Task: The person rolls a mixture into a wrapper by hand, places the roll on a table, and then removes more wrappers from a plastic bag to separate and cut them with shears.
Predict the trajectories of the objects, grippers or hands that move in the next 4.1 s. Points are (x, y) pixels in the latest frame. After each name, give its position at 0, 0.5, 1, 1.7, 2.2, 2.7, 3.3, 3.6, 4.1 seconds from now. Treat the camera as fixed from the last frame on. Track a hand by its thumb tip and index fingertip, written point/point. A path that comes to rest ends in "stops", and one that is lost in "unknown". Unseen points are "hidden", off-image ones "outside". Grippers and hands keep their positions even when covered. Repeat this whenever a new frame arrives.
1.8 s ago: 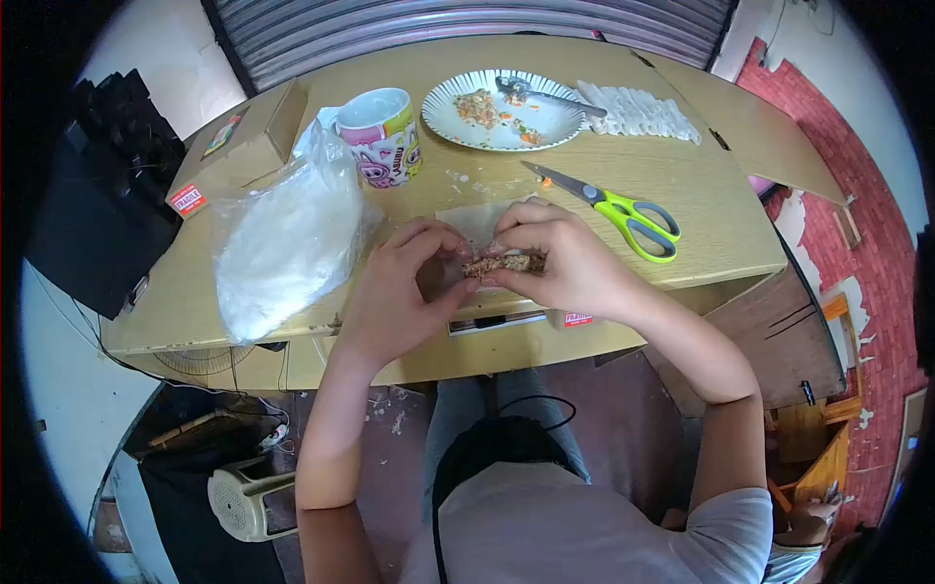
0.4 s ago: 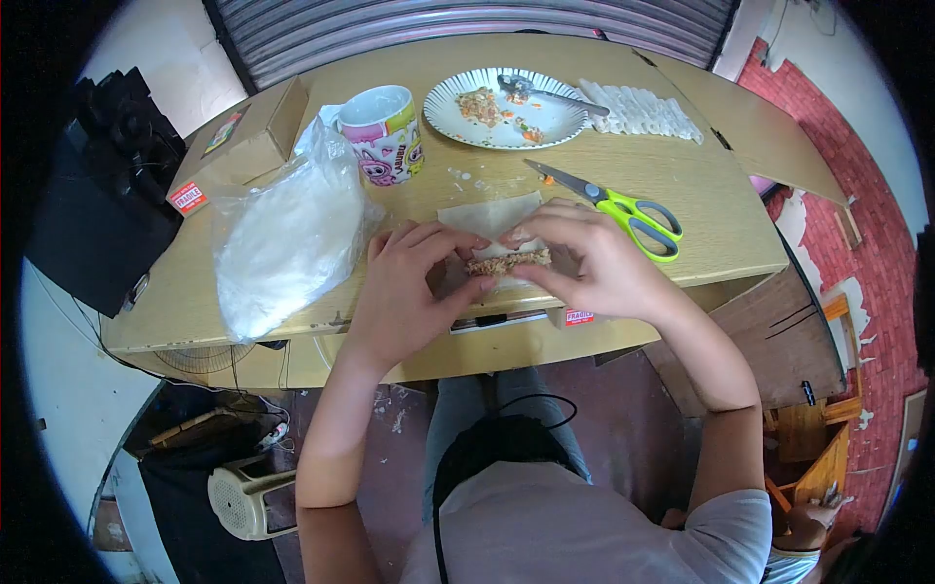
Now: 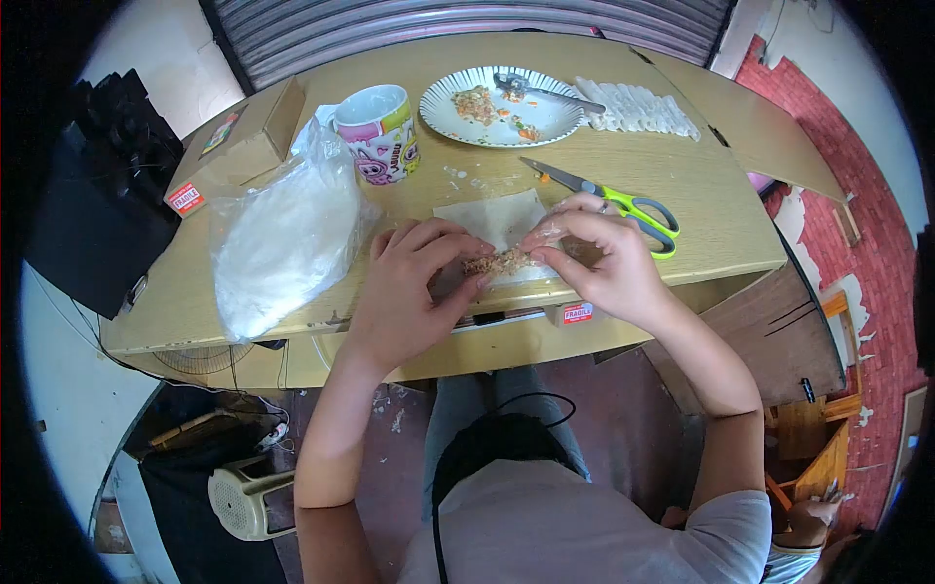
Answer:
left hand: (478, 283)/(481, 252) (492, 276)/(494, 248) (511, 275)/(504, 252) (474, 272)/(471, 252) (426, 289)/(419, 260) (429, 288)/(416, 279) (444, 272)/(445, 257) (446, 276)/(438, 254) (435, 296)/(427, 275)
right hand: (542, 254)/(534, 240) (551, 260)/(544, 240) (547, 269)/(544, 247) (529, 271)/(527, 248) (585, 261)/(591, 243) (575, 259)/(585, 256) (532, 242)/(548, 232) (529, 257)/(538, 244) (553, 271)/(538, 259)

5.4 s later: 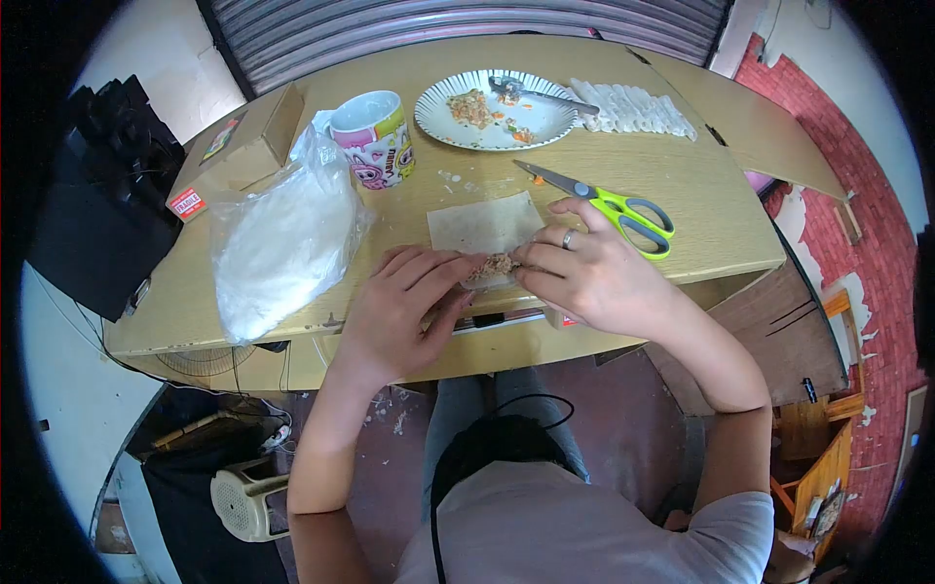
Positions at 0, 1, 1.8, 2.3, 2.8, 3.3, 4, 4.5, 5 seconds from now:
left hand: (460, 299)/(476, 264) (465, 259)/(459, 249) (461, 243)/(458, 237) (462, 246)/(468, 241) (474, 265)/(474, 247) (475, 264)/(483, 238) (470, 241)/(466, 232) (463, 233)/(455, 232) (452, 227)/(447, 217)
right hand: (547, 297)/(533, 277) (524, 257)/(521, 240) (521, 230)/(511, 226) (526, 235)/(509, 233) (515, 259)/(510, 238) (513, 260)/(511, 243) (507, 233)/(508, 225) (514, 229)/(504, 223) (509, 244)/(504, 230)

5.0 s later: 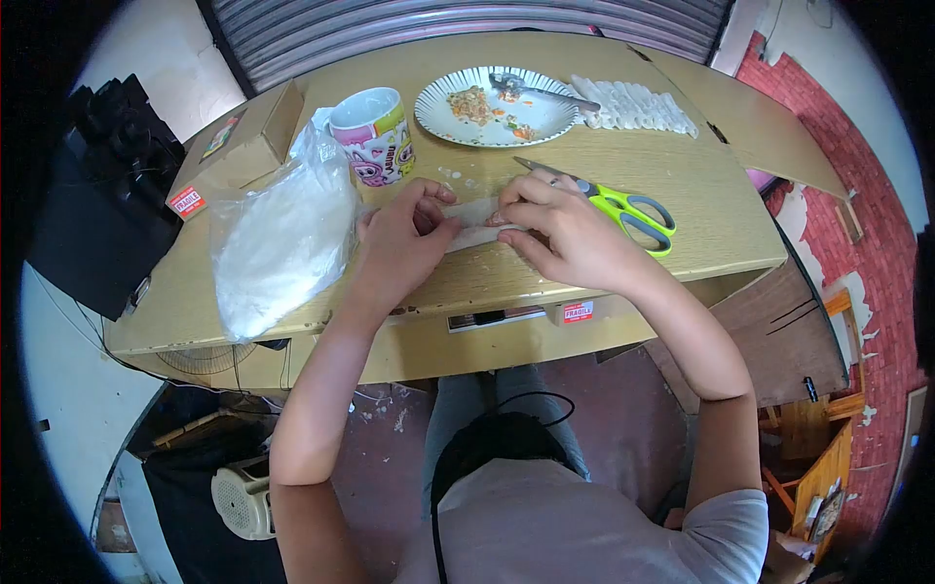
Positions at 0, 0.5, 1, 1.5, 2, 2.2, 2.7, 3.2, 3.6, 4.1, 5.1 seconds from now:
left hand: (452, 224)/(447, 214) (459, 239)/(455, 221) (456, 221)/(458, 217) (456, 211)/(456, 197) (462, 226)/(466, 212) (449, 238)/(457, 222) (465, 248)/(455, 222) (464, 249)/(451, 221) (467, 250)/(454, 221) (464, 249)/(450, 225) (462, 250)/(448, 228)
right hand: (509, 240)/(504, 227) (517, 231)/(504, 223) (534, 220)/(526, 215) (523, 228)/(525, 217) (522, 227)/(523, 212) (496, 259)/(499, 246) (515, 229)/(494, 218) (318, 147)/(351, 126) (303, 173)/(345, 149) (368, 48)/(383, 76) (474, 210)/(474, 178)

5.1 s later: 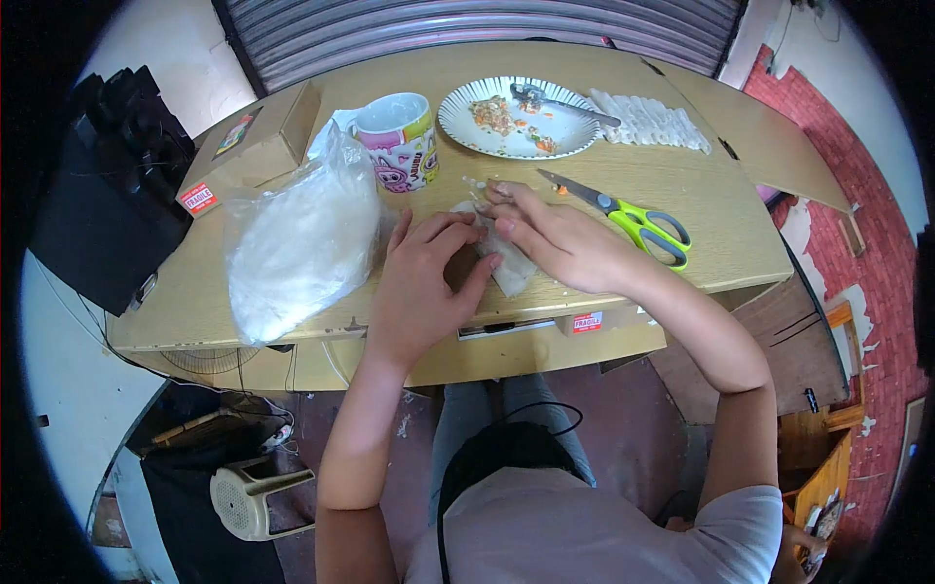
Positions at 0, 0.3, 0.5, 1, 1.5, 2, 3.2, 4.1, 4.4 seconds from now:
right hand: (505, 222)/(502, 190) (518, 269)/(511, 209) (495, 248)/(497, 193) (524, 218)/(527, 205) (333, 163)/(373, 145) (335, 188)/(366, 159) (569, 153)/(517, 186) (549, 297)/(535, 256) (553, 305)/(540, 246)

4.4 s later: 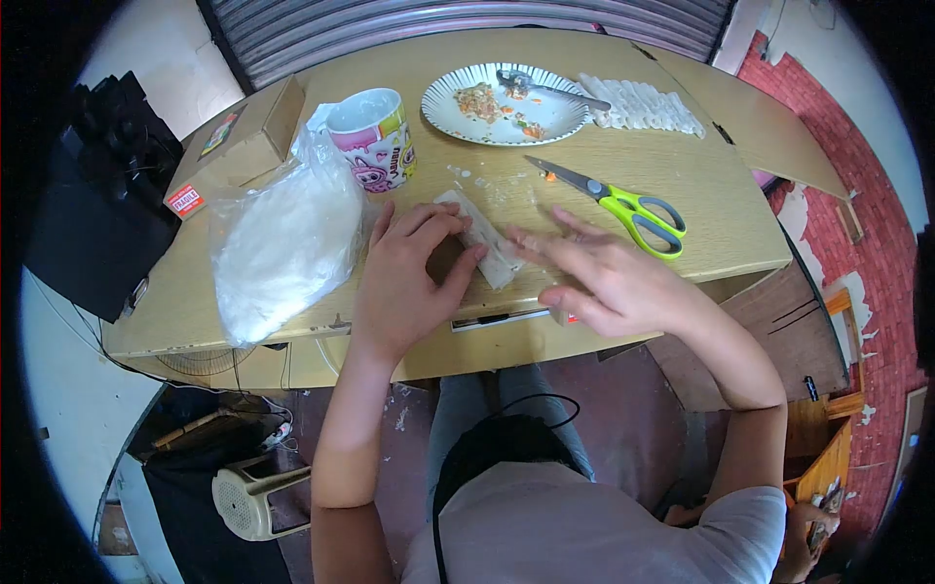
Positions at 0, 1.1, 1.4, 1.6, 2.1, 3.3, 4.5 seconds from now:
spring roll wrapper with filling: (482, 241) (480, 241) (481, 243) (479, 242) (480, 241) (497, 264) (489, 253)
left hand: (475, 251)/(460, 229) (472, 251)/(458, 231) (471, 251)/(460, 223) (474, 253)/(461, 225) (462, 252)/(458, 224) (466, 282)/(461, 261) (450, 257)/(467, 246)
right hand: (541, 296)/(526, 235) (470, 237)/(466, 173) (470, 228)/(458, 184) (487, 244)/(470, 195) (559, 291)/(536, 251) (540, 273)/(532, 254) (535, 245)/(517, 241)

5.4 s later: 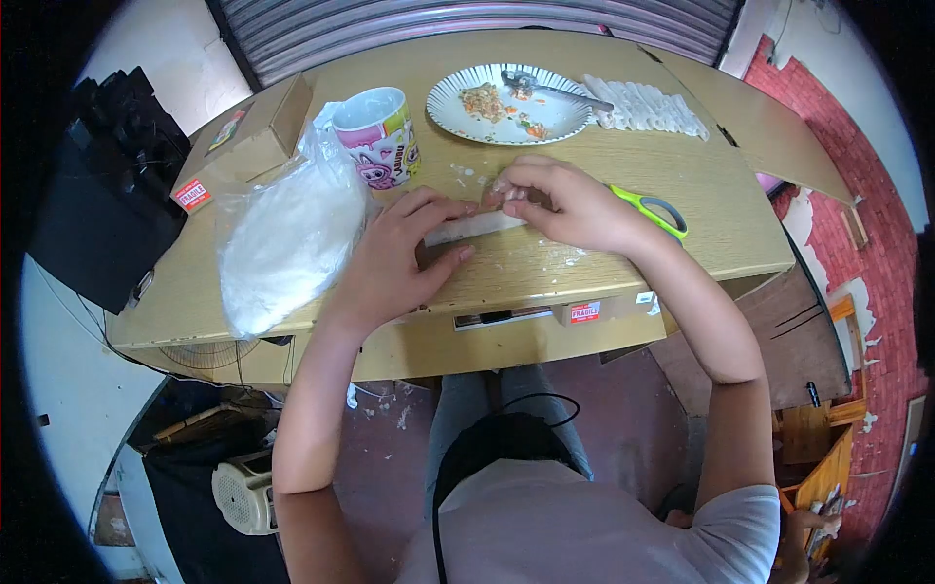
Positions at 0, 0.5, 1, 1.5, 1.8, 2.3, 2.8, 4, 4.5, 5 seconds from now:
spring roll wrapper with filling: (479, 225) (478, 220) (481, 222) (485, 203) (635, 68) (622, 102) (618, 99) (608, 97) stops
left hand: (468, 249)/(466, 219) (447, 232)/(451, 213) (453, 233)/(461, 209) (450, 216)/(450, 181) (445, 218)/(446, 190) (450, 224)/(447, 202) (453, 228)/(450, 211) stops
right hand: (512, 207)/(501, 201) (505, 228)/(495, 206) (508, 218)/(499, 208) (519, 211)/(512, 190) (630, 72)/(629, 73) (604, 90)/(617, 99) (608, 100)/(613, 100) (603, 88)/(597, 82) (613, 93)/(614, 90) (616, 91)/(613, 88)

